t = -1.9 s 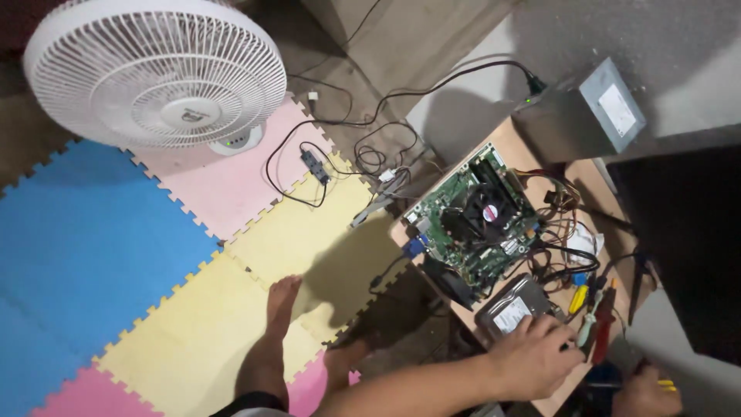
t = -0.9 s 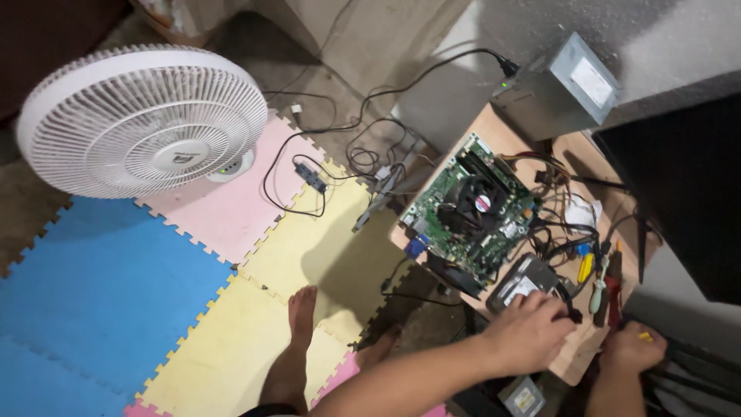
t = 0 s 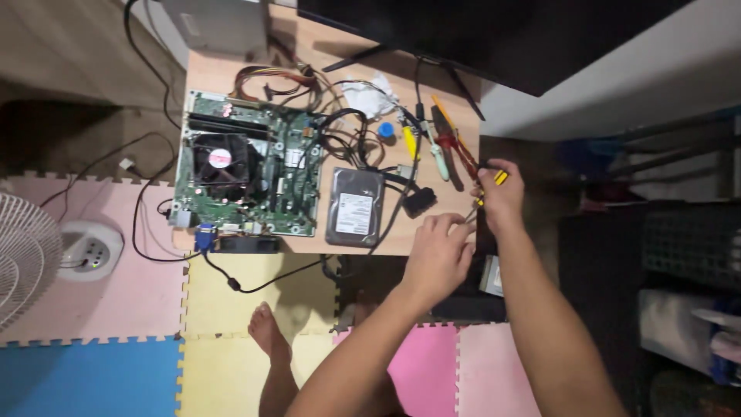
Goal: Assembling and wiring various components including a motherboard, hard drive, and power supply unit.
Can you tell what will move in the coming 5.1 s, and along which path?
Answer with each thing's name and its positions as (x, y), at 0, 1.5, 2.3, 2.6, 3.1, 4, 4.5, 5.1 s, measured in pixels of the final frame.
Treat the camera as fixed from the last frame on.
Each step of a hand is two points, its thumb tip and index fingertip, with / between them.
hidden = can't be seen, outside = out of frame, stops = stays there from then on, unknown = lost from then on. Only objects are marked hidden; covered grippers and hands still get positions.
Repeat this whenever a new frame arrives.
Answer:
yellow and black screwdriver: (494, 184) (519, 190) (520, 190) (513, 190) (509, 195) (499, 202) (495, 203) (491, 205)
small black plastic part: hidden (490, 176) (490, 178) (486, 176) (483, 180) (476, 184) (473, 185) (469, 188)
left hand: (470, 248)/(473, 229) (477, 175)/(476, 180) (480, 175)/(480, 186) (473, 173)/(475, 182) (474, 175)/(473, 188) (465, 178)/(466, 190) (463, 180)/(460, 192) (456, 184)/(457, 191)
right hand: (480, 171)/(490, 163) (503, 175)/(504, 172) (501, 184)/(502, 171) (495, 181)/(496, 169) (491, 184)/(494, 176) (482, 190)/(488, 184) (480, 192)/(485, 186) (478, 194)/(483, 184)

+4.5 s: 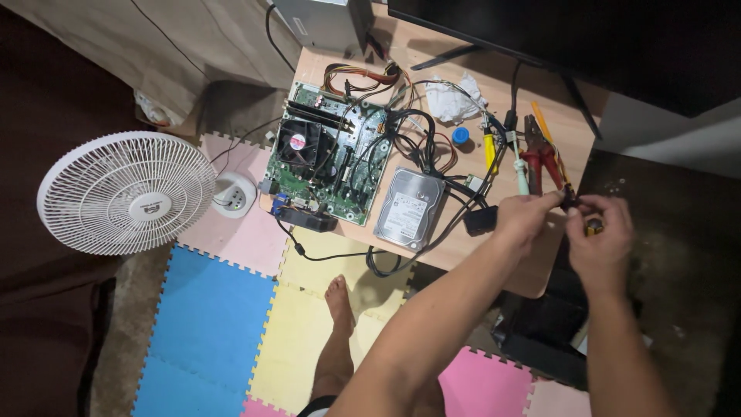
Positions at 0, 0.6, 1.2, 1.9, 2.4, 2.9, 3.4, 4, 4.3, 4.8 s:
yellow and black screwdriver: (592, 227) (584, 228) (586, 228) (592, 225) (581, 224) (581, 229) (590, 247) (333, 282) (247, 276) (277, 260)
small black plastic part: (568, 202) (562, 204) (562, 204) (557, 206) (555, 204) (554, 208) (544, 202) stops
left hand: (560, 193)/(554, 207) (550, 197)/(552, 206) (548, 194)/(546, 206) (542, 196)/(542, 208) (541, 198)/(545, 206) (544, 200)/(543, 211) (522, 221)/(527, 226) (297, 285)/(305, 269) (226, 287)/(241, 253) (275, 266)/(289, 256)
right hand: (574, 210)/(583, 205) (569, 213)/(580, 201) (566, 212)/(581, 200) (563, 215)/(575, 200) (557, 213)/(567, 199) (555, 216)/(565, 202) (572, 232)/(582, 218) (343, 261)/(344, 255) (271, 256)/(279, 253) (376, 204)/(414, 189)

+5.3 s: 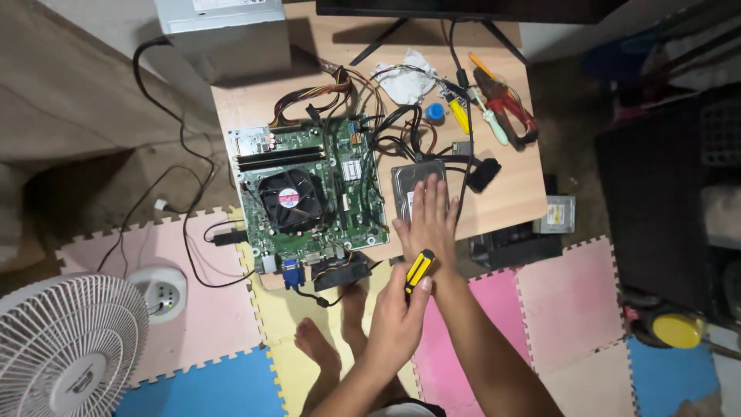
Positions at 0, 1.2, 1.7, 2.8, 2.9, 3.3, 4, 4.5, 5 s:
yellow and black screwdriver: (416, 275) (293, 395) (259, 323) (298, 316) (300, 314) (301, 313) (312, 318) (314, 319) (308, 322)
left hand: (427, 281)/(421, 271) (300, 395)/(300, 380) (255, 326)/(253, 296) (285, 304)/(299, 278) (286, 302)/(300, 275) (287, 301)/(298, 272) (302, 313)/(311, 278) stops
right hand: (396, 220)/(424, 182) (390, 259)/(392, 251) (296, 306)/(304, 295) (332, 317)/(329, 307) (329, 314)/(328, 302) (327, 301)/(332, 283) (318, 297)/(346, 262) (312, 300)/(345, 264) (324, 317)/(319, 300)

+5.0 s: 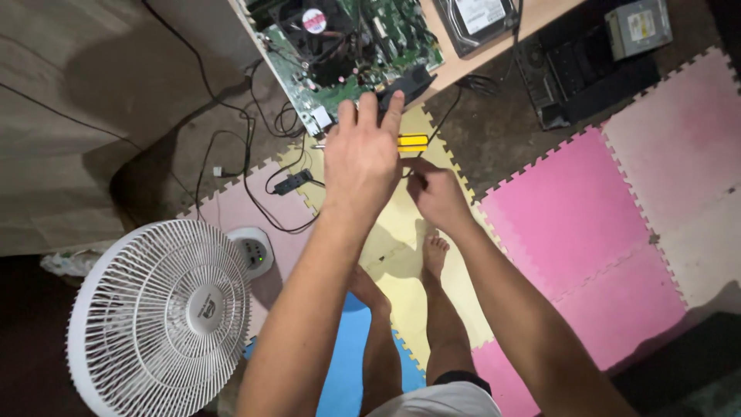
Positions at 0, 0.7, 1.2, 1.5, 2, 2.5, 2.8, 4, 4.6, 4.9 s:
yellow and black screwdriver: (406, 144) (415, 143) (413, 143) (415, 143) (413, 149) (266, 104) (176, 46) outside outside outside
left hand: (392, 139)/(398, 90) (397, 143)/(403, 90) (392, 144)/(402, 93) (391, 143)/(402, 93) (393, 151)/(392, 94) (270, 117)/(240, 83) (176, 45)/(156, 8) outside outside outside
right hand: (413, 180)/(402, 166) (441, 129)/(440, 89) (445, 156)/(442, 144) (446, 131)/(438, 119) (433, 153)/(428, 127) (275, 112)/(262, 83) (194, 40)/outside outside outside outside

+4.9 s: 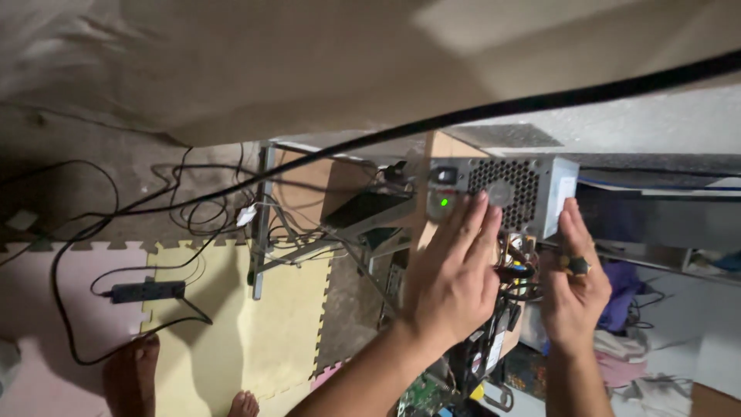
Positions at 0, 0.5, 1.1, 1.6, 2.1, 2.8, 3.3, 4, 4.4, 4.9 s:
yellow and black screwdriver: (575, 265) (572, 268) (580, 252) (592, 249) (587, 268) (586, 266) (583, 268) (568, 264) (559, 249) (578, 227)
left hand: (488, 262)/(489, 206) (473, 258)/(487, 207) (473, 252)/(486, 214) (464, 244)/(475, 209) (456, 219)/(477, 175) (451, 222)/(466, 181) (461, 226)/(481, 179) (453, 226)/(475, 180) (464, 259)/(469, 207) (460, 278)/(455, 237)
right hand: (551, 257)/(565, 214) (542, 249)/(561, 209) (549, 239)/(574, 199) (561, 234)/(583, 196) (549, 249)/(579, 207) (548, 244)/(585, 203) (550, 244)/(583, 212) (533, 241)/(563, 206) (538, 237)/(560, 198) (550, 223)/(561, 184)

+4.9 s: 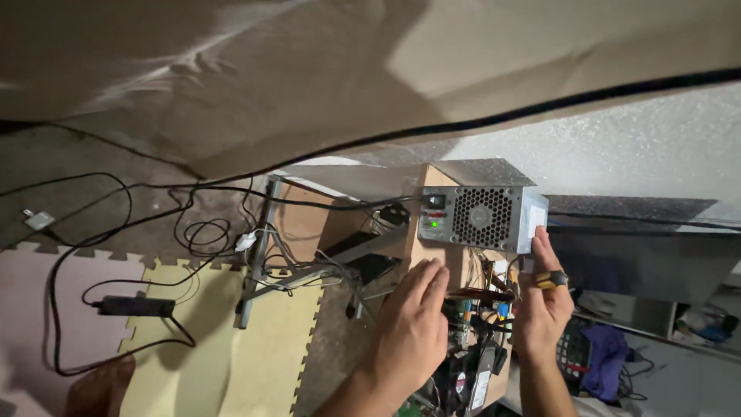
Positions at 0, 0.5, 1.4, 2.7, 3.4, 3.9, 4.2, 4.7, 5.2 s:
yellow and black screwdriver: (549, 280) (558, 289) (544, 279) (542, 223) (532, 216) outside outside outside outside
left hand: (438, 310)/(439, 270) (438, 297)/(436, 261) (508, 265)/(510, 216) (437, 207)/(425, 201) (433, 209)/(419, 206) (211, 383)/(207, 367) outside/(166, 406) outside outside
right hand: (525, 274)/(537, 239) (530, 278)/(548, 247) (538, 279)/(548, 249) (538, 237)/(548, 219) (532, 230)/(543, 219) outside/(358, 408) outside outside outside

